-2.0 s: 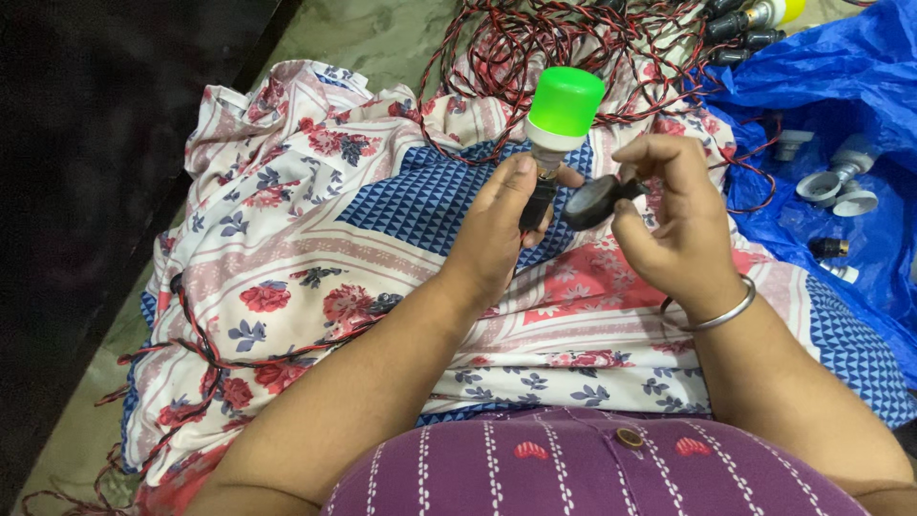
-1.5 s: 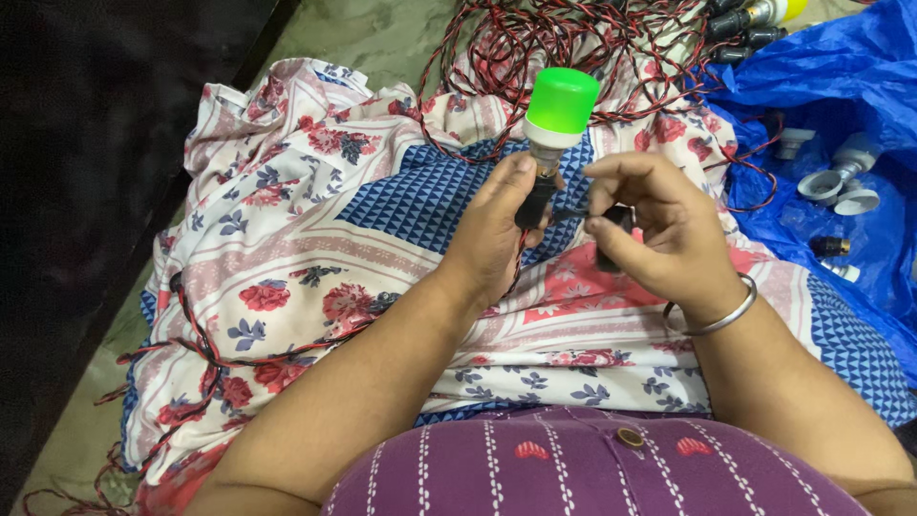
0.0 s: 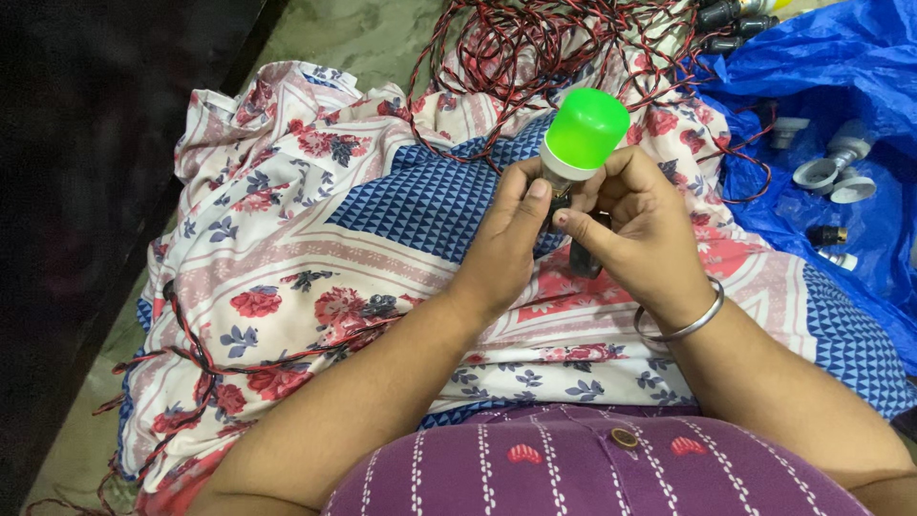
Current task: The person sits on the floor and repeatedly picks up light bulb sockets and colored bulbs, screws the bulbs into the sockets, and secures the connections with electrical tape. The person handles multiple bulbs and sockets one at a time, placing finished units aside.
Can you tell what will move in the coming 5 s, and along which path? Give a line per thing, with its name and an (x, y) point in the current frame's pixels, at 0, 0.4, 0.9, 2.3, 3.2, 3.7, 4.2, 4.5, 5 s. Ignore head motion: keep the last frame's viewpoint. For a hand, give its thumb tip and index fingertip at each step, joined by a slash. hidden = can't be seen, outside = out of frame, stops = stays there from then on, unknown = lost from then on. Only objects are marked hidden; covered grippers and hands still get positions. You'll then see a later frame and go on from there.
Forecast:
green bulb in black socket: (569, 162) (579, 160) (572, 146) (573, 153) (569, 171) (563, 148) (557, 132) (559, 137) (567, 148)
black electrical tape roll: (586, 249) (592, 250) (593, 200) (618, 191) (611, 198) (596, 194) (600, 185) (593, 182) (589, 193)
left hand: (538, 185)/(561, 167) (582, 225)/(561, 161) (561, 197)/(565, 154) (542, 179)/(577, 161) (537, 182)/(534, 177) (564, 207)/(542, 164) (540, 187)/(543, 157) (535, 188)/(546, 162) (527, 173)/(559, 173)
right hand: (561, 219)/(586, 184) (571, 212)/(593, 175) (564, 224)/(583, 170) (589, 208)/(613, 194) (582, 224)/(583, 169) (566, 206)/(585, 174) (576, 214)/(599, 218) (575, 210)/(594, 219) (565, 209)/(580, 214)

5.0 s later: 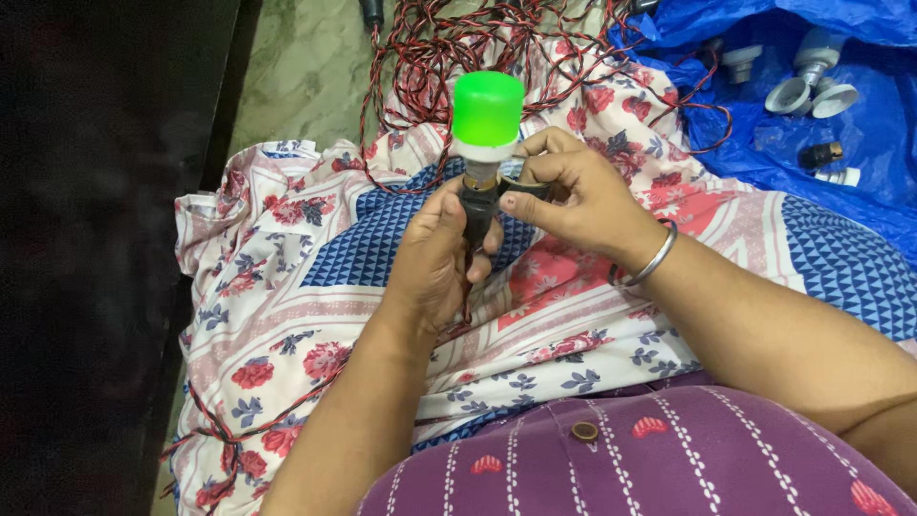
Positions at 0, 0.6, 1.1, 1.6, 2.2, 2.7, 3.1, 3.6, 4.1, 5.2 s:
green bulb in black socket: (483, 152) (479, 172) (421, 164) (432, 164) (521, 200) (533, 224) (529, 222) (511, 208) (451, 180) (485, 204)
black electrical tape roll: (526, 183) (522, 199) (536, 180) (517, 223) (497, 267) (480, 270) (491, 275) (501, 269) (513, 244) (530, 209)
left hand: (448, 191)/(490, 175) (487, 207)/(472, 180) (437, 190)/(461, 180) (421, 192)/(459, 191) (488, 224)/(499, 215) (456, 236)/(459, 178) (502, 241)/(486, 195) (516, 228)/(511, 203) (430, 189)/(468, 188) (448, 198)/(477, 172)
right hand: (506, 208)/(527, 206) (488, 224)/(511, 199) (507, 216)/(529, 212) (498, 229)/(524, 223) (527, 244)/(524, 167) (526, 252)/(540, 197) (521, 248)/(533, 195) (539, 227)/(529, 81) (491, 272)/(503, 253) (499, 237)/(515, 215)

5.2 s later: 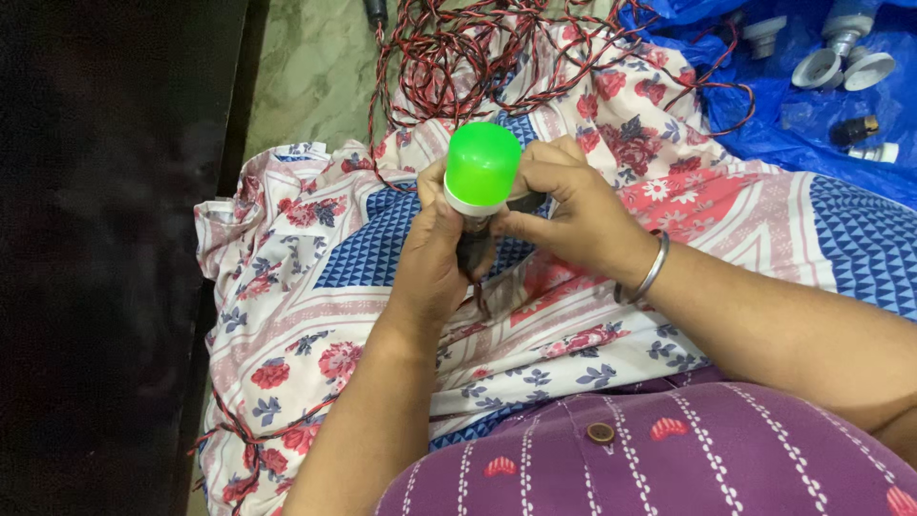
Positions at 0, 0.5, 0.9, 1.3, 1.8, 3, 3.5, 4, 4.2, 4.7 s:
green bulb in black socket: (477, 198) (474, 197) (476, 178) (459, 186) (462, 198) (468, 181) (479, 193) (152, 295) (384, 214) (358, 198)
black electrical tape roll: (527, 198) (541, 205) (562, 197) (556, 204) (557, 183) (616, 198) (634, 180) (705, 64) (722, 36) (763, 86)
left hand: (436, 196)/(469, 163) (435, 191)/(467, 199) (482, 200)/(488, 182) (445, 197)/(476, 187) (444, 215)/(483, 207) (490, 198)/(486, 192) (498, 216)/(495, 212) (178, 282)/(299, 270) (347, 269)/(426, 241) (410, 241)/(378, 204)
right hand: (497, 230)/(512, 205) (492, 243)/(506, 213) (498, 229)/(519, 211) (502, 241)/(526, 227) (514, 234)/(537, 211) (503, 235)/(520, 222) (518, 241)/(535, 222) (726, 29)/(719, 47) (648, 62)/(667, 68) (690, 89)/(709, 94)

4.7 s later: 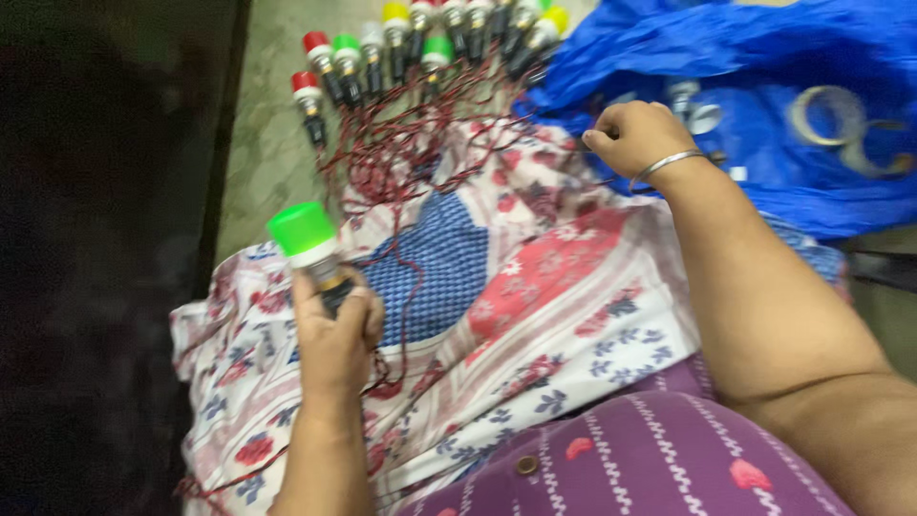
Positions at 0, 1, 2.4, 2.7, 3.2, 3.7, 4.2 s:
green bulb in black socket: (315, 258) (404, 245) (266, 68) (259, 119) stops
black electrical tape roll: (609, 132) (783, 188) stops
black socket with brass rim: hidden hidden (183, 427) (183, 427) (259, 368) (356, 294) (468, 251)
left hand: (364, 289)/(334, 261) (401, 330)/(299, 275) (220, 300)/(201, 279) (284, 281)/(270, 264) (257, 311)/(263, 302) (369, 369)/(362, 356) (469, 352)/(448, 312)
right hand: (587, 140)/(604, 142) (411, 324)/(405, 308) (279, 106)/(301, 76) (272, 141)/(287, 149) (454, 149)/(441, 154) (496, 216)/(451, 200) (458, 275)/(451, 245)

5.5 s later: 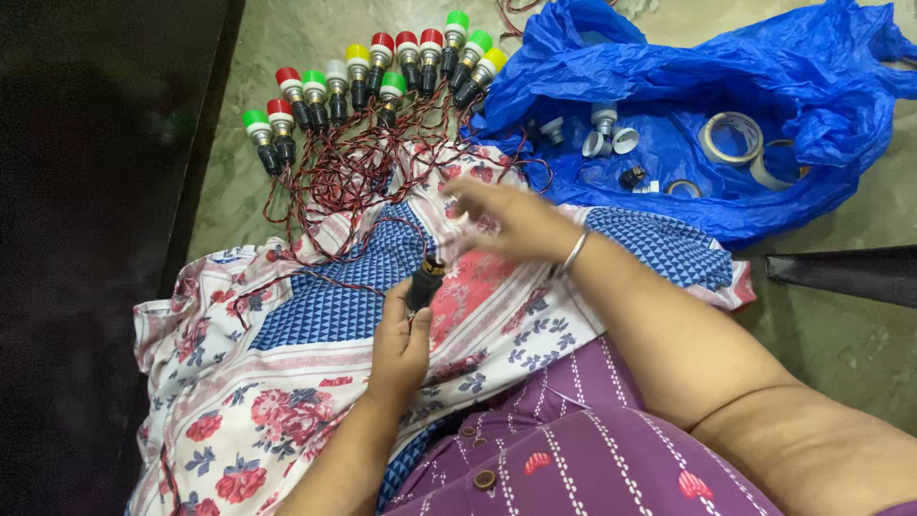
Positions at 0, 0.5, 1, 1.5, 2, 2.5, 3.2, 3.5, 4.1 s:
black socket with brass rim: (424, 284) (434, 287) (442, 288) (453, 288) (456, 281) (434, 301) (432, 318) stops
white bulb: (603, 116) (603, 116) (603, 116) (598, 94) (488, 171) (435, 389) (463, 385) (456, 401) (451, 416)
left hand: (429, 309)/(421, 281) (433, 307)/(430, 277) (440, 301)/(434, 272) (444, 298)/(440, 268) (451, 301)/(444, 278) (436, 331)/(423, 306) (440, 345)/(435, 320) stops
right hand: (464, 251)/(453, 200) (618, 152)/(621, 146) (650, 118)/(652, 106) (613, 113)/(624, 88) (568, 142)/(564, 144) (482, 295)/(480, 267) (470, 330)/(463, 287) (481, 331)/(470, 288) (481, 341)/(472, 305)

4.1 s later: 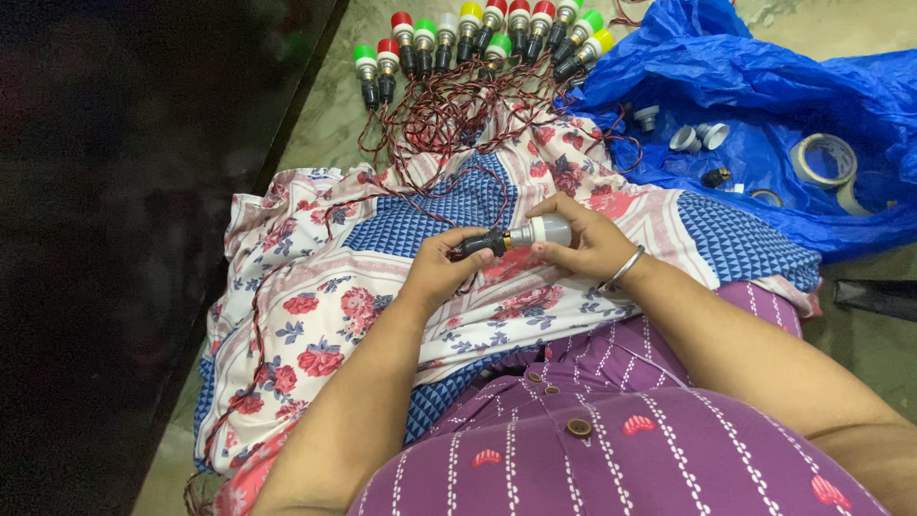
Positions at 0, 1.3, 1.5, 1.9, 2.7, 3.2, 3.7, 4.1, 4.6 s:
black socket with brass rim: (483, 244) (487, 253) (492, 254) (495, 249) (501, 281) (504, 271) (365, 148) (348, 92) (360, 92)
white bulb: (543, 231) (543, 238) (545, 233) (540, 229) (534, 244) (531, 231) (365, 89) (354, 50) (356, 60)
left hand: (491, 257)/(490, 236) (495, 266)/(496, 241) (500, 269)/(494, 239) (489, 265)/(487, 232) (522, 298)/(516, 290) (519, 282)/(492, 270) (361, 180)/(336, 151) (353, 118)/(331, 102) (357, 119)/(341, 116)
right hand: (536, 251)/(532, 221) (528, 256)/(529, 224) (529, 244)/(531, 227) (530, 229)/(523, 238) (516, 263)/(521, 236) (509, 249)/(517, 225) (480, 204)/(498, 153) (493, 220)/(497, 176) (494, 224)/(496, 191)

